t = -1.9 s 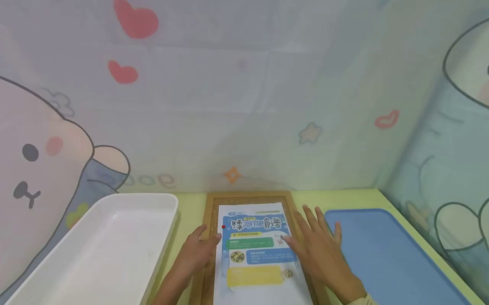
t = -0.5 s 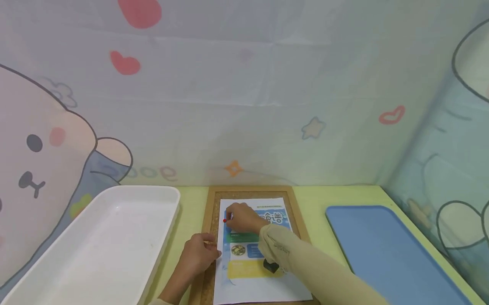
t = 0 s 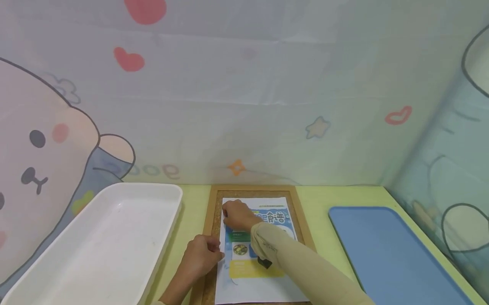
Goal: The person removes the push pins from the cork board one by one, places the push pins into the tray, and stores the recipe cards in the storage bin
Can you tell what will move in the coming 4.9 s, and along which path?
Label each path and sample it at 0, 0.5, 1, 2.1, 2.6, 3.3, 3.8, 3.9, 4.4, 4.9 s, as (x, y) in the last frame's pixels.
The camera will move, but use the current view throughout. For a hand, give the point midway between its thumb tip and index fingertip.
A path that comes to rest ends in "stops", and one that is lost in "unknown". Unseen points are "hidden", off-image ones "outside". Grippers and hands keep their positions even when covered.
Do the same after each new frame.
left hand: (222, 244) (221, 245) (221, 246) (230, 263) stops
right hand: (227, 215) (225, 216) (223, 215) (224, 214) (223, 216) (225, 215) (224, 216) (224, 215) (225, 211) (257, 200)

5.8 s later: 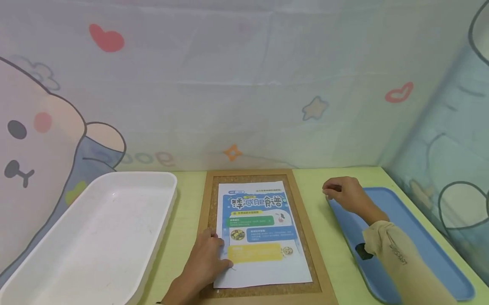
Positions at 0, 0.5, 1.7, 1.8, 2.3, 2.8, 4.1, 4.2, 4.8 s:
left hand: (228, 249) (228, 249) (222, 230) (223, 233) (233, 252) (234, 267) (221, 266) (222, 262) (222, 259)
right hand: (317, 189) (344, 200) (362, 214) (364, 214) (363, 215) (363, 216) (351, 203) (337, 200) (278, 199)

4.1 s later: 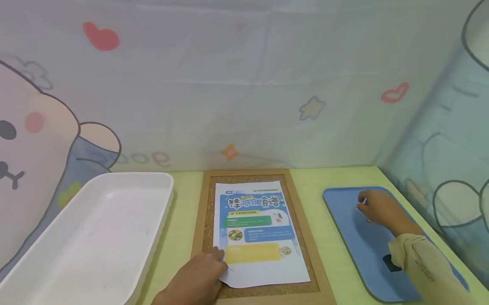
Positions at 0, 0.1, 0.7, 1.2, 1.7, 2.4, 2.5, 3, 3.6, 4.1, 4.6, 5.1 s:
right hand: (348, 202) (335, 199) (276, 199) (276, 196) (277, 193) (275, 197) stops

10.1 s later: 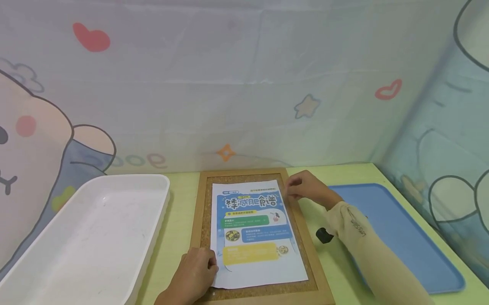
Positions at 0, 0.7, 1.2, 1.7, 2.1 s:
white push pin: (288, 188) (296, 191) (307, 191) (312, 191) hidden
right hand: (282, 189) (290, 189) (301, 189) (305, 190) unknown

